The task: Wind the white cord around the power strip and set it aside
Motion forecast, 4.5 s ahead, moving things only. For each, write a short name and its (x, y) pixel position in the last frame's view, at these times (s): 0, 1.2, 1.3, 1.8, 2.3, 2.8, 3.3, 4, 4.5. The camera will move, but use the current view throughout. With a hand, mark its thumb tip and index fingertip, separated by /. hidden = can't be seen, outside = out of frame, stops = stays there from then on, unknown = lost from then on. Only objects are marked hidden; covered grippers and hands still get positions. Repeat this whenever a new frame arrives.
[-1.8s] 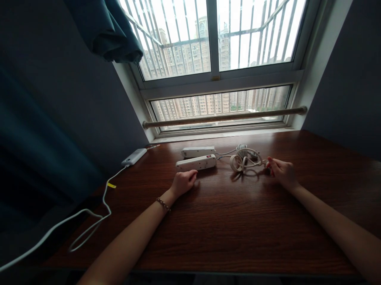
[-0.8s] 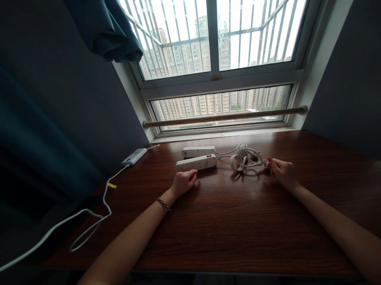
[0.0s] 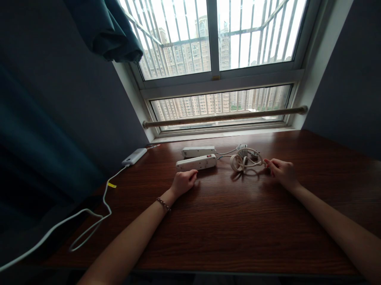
right hand: (266, 161)/(269, 170) (269, 160)/(269, 159) stops

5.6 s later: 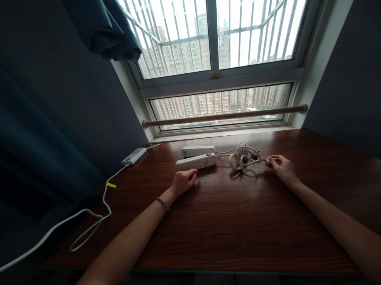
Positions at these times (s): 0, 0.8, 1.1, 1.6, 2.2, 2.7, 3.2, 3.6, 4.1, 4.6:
white power strip with cord: (196, 162) (196, 161) (194, 162) (195, 163) (195, 164) (195, 164) (194, 166) (196, 168) stops
left hand: (195, 175)/(197, 172) (201, 176)/(207, 169) (226, 168)/(238, 166) (226, 168)/(235, 165) (233, 171)/(232, 147) (228, 165)/(226, 148) (224, 159)/(221, 152) (222, 159)/(221, 147) (220, 156)/(219, 148) (217, 152)/(219, 150)
right hand: (268, 158)/(269, 158) (266, 152)/(268, 153) (255, 138)/(257, 139) (247, 133)/(248, 137) (236, 142)/(239, 142) (234, 147)/(233, 147) (223, 167)/(219, 151) (225, 152)/(225, 143) (222, 158)/(222, 146) (220, 158)/(224, 151)

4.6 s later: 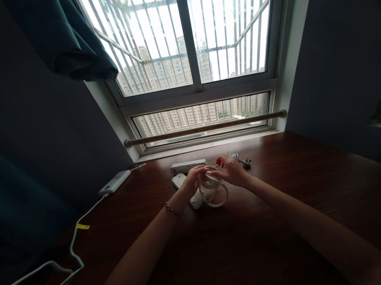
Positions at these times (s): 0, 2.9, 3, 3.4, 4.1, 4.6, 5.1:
white power strip with cord: (188, 191) (168, 153) (170, 158) (169, 171) (184, 176) (184, 153) (152, 140)
left hand: (208, 170)/(210, 167) (172, 151)/(169, 144) (171, 149)/(180, 150) (173, 148)/(200, 162) (183, 168)/(187, 157) (185, 169)/(178, 155) (161, 141)/(164, 146)

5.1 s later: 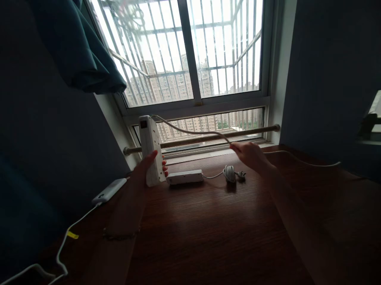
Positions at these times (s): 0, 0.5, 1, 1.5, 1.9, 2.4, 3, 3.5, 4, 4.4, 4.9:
white power strip with cord: (152, 151) (192, 167) (209, 169) (174, 154) (196, 167) (220, 184) (198, 154) (182, 161) (211, 180) (223, 191) (188, 155)
left hand: (160, 153)/(162, 157) (189, 179)/(187, 165) (197, 183)/(197, 162) (180, 161)/(174, 159) (194, 181)/(188, 169) (202, 193)/(211, 176) (201, 175)/(195, 162) (189, 169)/(176, 162) (199, 189)/(205, 170) (209, 198)/(212, 180) (194, 170)/(181, 159)
right hand: (231, 148)/(233, 151) (203, 176)/(210, 179) (226, 147)/(227, 157) (222, 163)/(227, 163) (216, 166)/(222, 166) (219, 167)/(218, 166) (206, 168)/(208, 175) (227, 177)/(230, 178) (214, 169)/(220, 168) (216, 174)/(211, 174) (220, 173)/(222, 169)

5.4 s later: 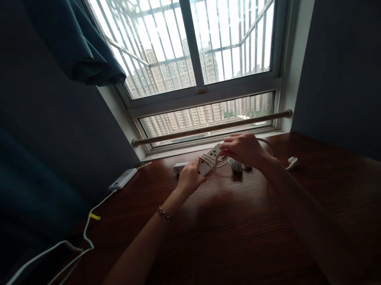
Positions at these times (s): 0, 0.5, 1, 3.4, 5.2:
white power strip with cord: (210, 160) (232, 181) (213, 151) (165, 143) (216, 157)
left hand: (205, 176)/(200, 157) (217, 189)/(220, 166) (208, 175)/(193, 147) (170, 152)/(165, 152) (212, 190)/(210, 160)
right hand: (218, 155)/(225, 153) (220, 161)/(222, 157) (218, 162)/(218, 156) (213, 171)/(209, 158) (217, 156)/(216, 157)

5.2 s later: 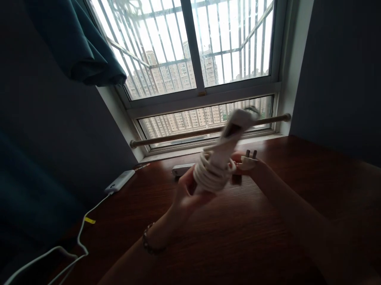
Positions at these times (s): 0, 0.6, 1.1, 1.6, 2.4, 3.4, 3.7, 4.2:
white power strip with cord: (217, 160) (195, 156) (189, 148) (190, 149) (188, 148) (197, 153) stops
left hand: (213, 194)/(211, 163) (186, 157)/(204, 159) unknown
right hand: (218, 160)/(217, 160) (215, 142)/(211, 152) (199, 180)/(207, 180) (196, 189)/(205, 185) (196, 178)/(203, 180) (193, 177)/(201, 142) (195, 175)/(203, 144) (194, 180)/(204, 139)

